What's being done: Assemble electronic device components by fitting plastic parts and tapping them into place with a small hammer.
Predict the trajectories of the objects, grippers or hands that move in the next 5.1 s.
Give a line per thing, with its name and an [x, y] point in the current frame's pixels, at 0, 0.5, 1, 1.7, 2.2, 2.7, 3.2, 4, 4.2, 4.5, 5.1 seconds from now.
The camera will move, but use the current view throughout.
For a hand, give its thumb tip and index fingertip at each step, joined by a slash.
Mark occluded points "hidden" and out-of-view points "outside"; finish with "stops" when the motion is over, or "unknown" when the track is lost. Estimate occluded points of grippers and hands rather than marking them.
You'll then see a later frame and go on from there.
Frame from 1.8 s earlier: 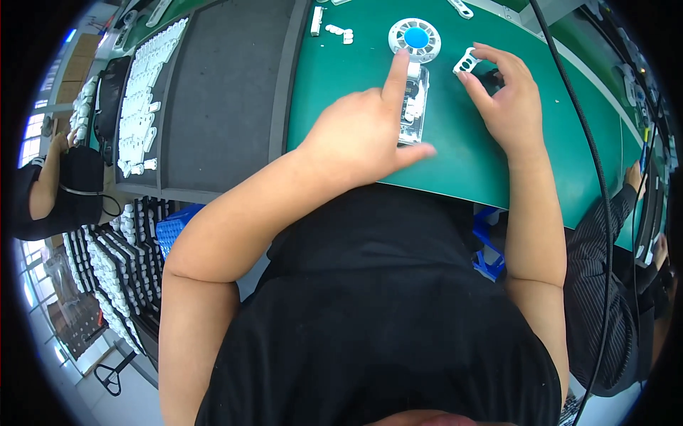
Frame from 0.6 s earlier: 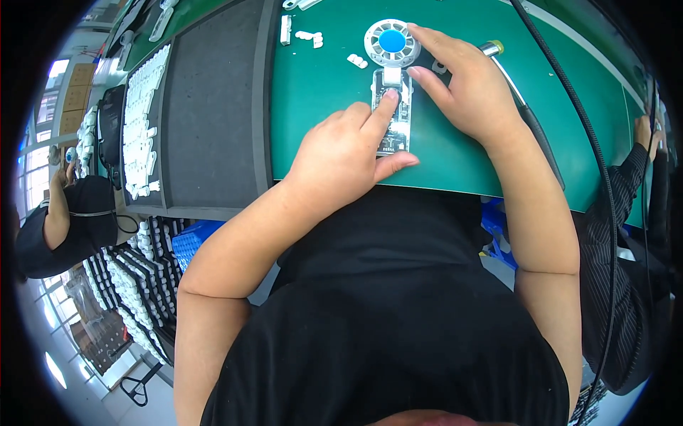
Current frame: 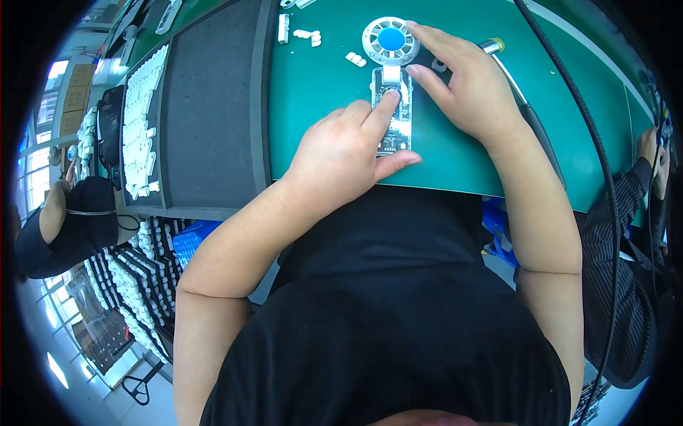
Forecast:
small mallet with black handle: [522, 102] [522, 102] [522, 102] [522, 102] [522, 102] [522, 102] [522, 102] [522, 102] [529, 104] [454, 149] [542, 166]
white plastic plate with three holes: [439, 66] [439, 61] [360, 46] [324, 59] stops
white plastic cover with window: hidden hidden [141, 198] [153, 189] [176, 150] [369, 97] [373, 112] [379, 119] [381, 124] [377, 125] [375, 123]
left hand: [406, 159]/[393, 96] [400, 157]/[383, 90] [265, 163]/[253, 127] [156, 183]/[154, 173] [213, 120]/[238, 102] [388, 128]/[373, 61] [406, 147]/[388, 56] [404, 178]/[405, 125] [408, 172]/[408, 125] [405, 170]/[409, 126] [403, 171]/[412, 129]
right hand: [412, 67]/[409, 26] [436, 61]/[436, 35] [370, 50]/[359, 29] [389, 123]/[365, 104] [326, 147]/[310, 108] [423, 113]/[421, 74] [417, 129]/[406, 98] [455, 105]/[445, 77] [524, 108]/[532, 87] [466, 156]/[454, 126] [506, 165]/[489, 117]

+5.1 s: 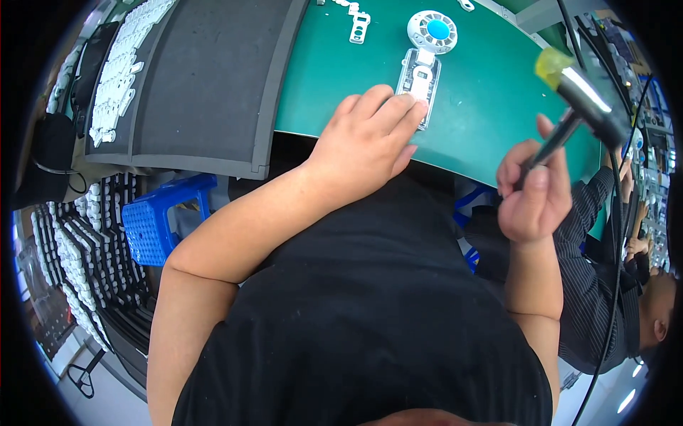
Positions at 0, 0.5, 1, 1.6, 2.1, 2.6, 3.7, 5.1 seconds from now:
handheld fan with clear body and blue center: [424, 69] [422, 69] [421, 68] [422, 69] [421, 67] [420, 64] [459, 48] [449, 51]
small mallet with black handle: [546, 151] [485, 127] [468, 109] [496, 105] [516, 94] stops
white plastic cover with window: [420, 85] [417, 85] [416, 85] [415, 88] [409, 88] [407, 90] [421, 83] [411, 88]
left hand: [403, 149]/[425, 110] [401, 142]/[419, 105] [412, 131]/[416, 95] [410, 132]/[413, 94] [403, 133]/[404, 95] [398, 137]/[401, 101] [428, 71]/[431, 66] [417, 72]/[423, 77]
right hand: [512, 150]/[501, 111] [484, 136]/[474, 111] [474, 118]/[461, 88] [490, 118]/[482, 96] [477, 56]/[485, 26] [406, 31]/[415, 9] [462, 16]/outside [437, 22]/outside

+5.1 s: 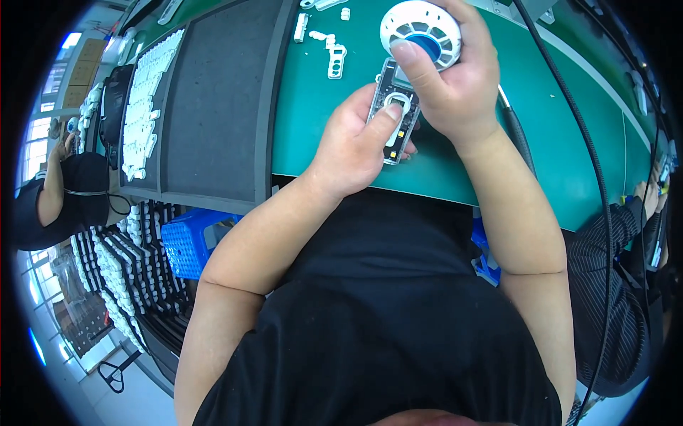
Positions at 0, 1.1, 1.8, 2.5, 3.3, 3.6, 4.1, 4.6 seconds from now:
handheld fan with clear body and blue center: [403, 81] [405, 83] outside outside outside hidden hidden hidden
handheld fan with clear body and blue center: hidden hidden outside outside [391, 90] [367, 93] [367, 93] [378, 90]
white plastic cover with window: hidden hidden hidden hidden [147, 143] [297, 74] [409, 72] [415, 82]
left hand: [395, 100]/[408, 102] [393, 107]/[405, 106] outside [371, 7]/[342, 6] [155, 137]/[153, 139] [266, 73]/[288, 68] [383, 116]/[376, 72] [388, 153]/[383, 96]
right hand: [394, 47]/outside [396, 45]/[408, 4] [398, 70]/[404, 16] [416, 37]/outside [409, 63]/[395, 16] [354, 96]/[339, 50] [413, 103]/[416, 64] [422, 108]/[422, 76]

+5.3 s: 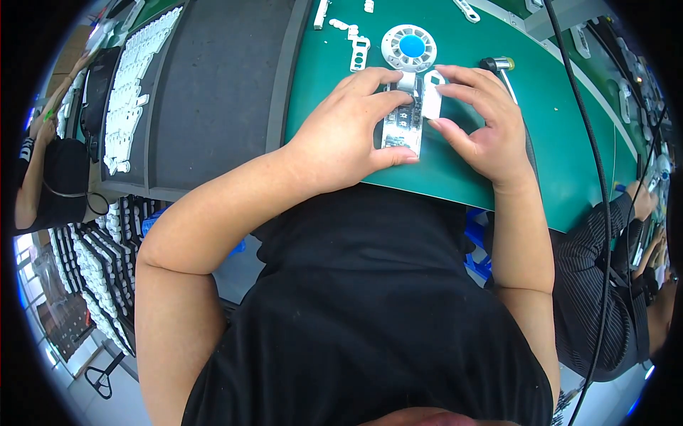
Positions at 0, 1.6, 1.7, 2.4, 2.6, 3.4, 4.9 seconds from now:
white plastic cover with window: [431, 95] [406, 112] [406, 112] [408, 110] [411, 112] hidden [410, 111]
left hand: [402, 152]/[405, 98] [394, 179]/[397, 122] [391, 177]/[393, 119] [399, 155]/[390, 94] [396, 151]/[386, 92] [410, 143]/[400, 96] unknown
right hand: [437, 119]/[442, 88] [414, 131]/[417, 84] [412, 131]/[415, 84] [408, 118]/[417, 85] [405, 116]/[420, 93] [406, 50]/[417, 23] [414, 133]/[417, 103]

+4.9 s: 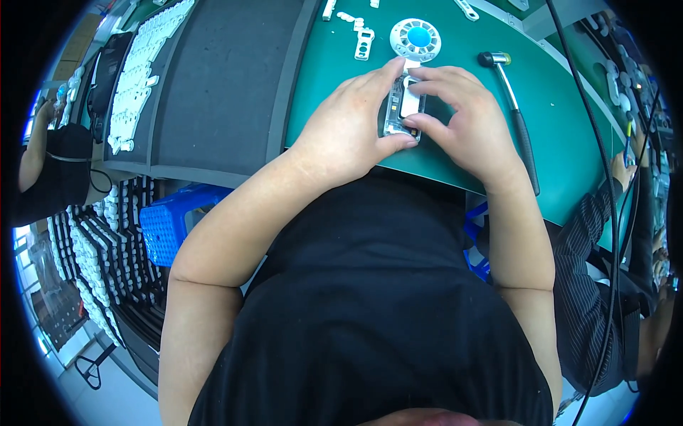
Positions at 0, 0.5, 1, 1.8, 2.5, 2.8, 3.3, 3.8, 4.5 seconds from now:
handheld fan with clear body and blue center: hidden [402, 78] [410, 81] [398, 83] [407, 81] [416, 77] [441, 81] [501, 59] outside
small mallet with black handle: [515, 111] [515, 111] [517, 112] [460, 133] [489, 121] [486, 121] [523, 124] [524, 117] [524, 117]
white plastic cover with window: [410, 97] [409, 95] [411, 96] [409, 98] [408, 99] [406, 99] [399, 100] [395, 76] hidden
right hand: [413, 118]/[417, 89] [411, 118]/[411, 90] [515, 115]/[531, 98] [469, 151]/[461, 109] [489, 131]/[481, 104] [486, 131]/[477, 105] [524, 135]/[525, 111] [454, 162]/[457, 139] [457, 159]/[459, 139]

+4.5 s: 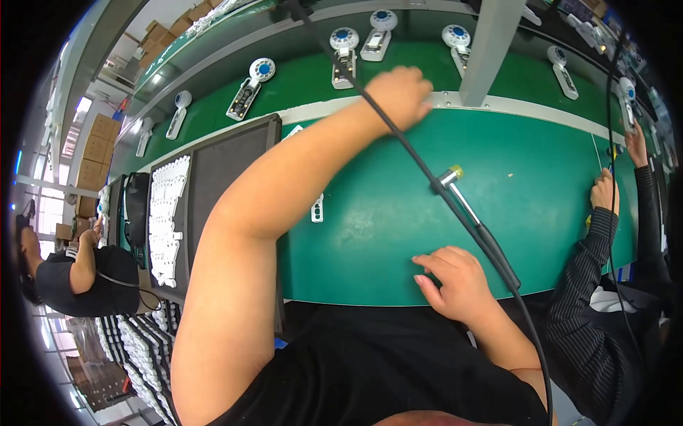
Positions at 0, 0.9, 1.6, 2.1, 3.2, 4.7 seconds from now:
handheld fan with clear body and blue center: [344, 58] [359, 176] [372, 223] [336, 255] [367, 226] [367, 227]
white plastic cover with window: hidden hidden [183, 227] [280, 264] [385, 227] [371, 240]
left hand: [428, 108]/[419, 93] [374, 224]/[363, 149] [184, 231]/[183, 220] [291, 285]/[285, 282] [373, 272]/[368, 228] [378, 295]/[374, 262]
right hand: [421, 276]/[419, 260] [445, 233]/[455, 185] [381, 178]/[368, 156] [311, 280]/[296, 245] [387, 247]/[386, 220] [486, 221]/[499, 200]

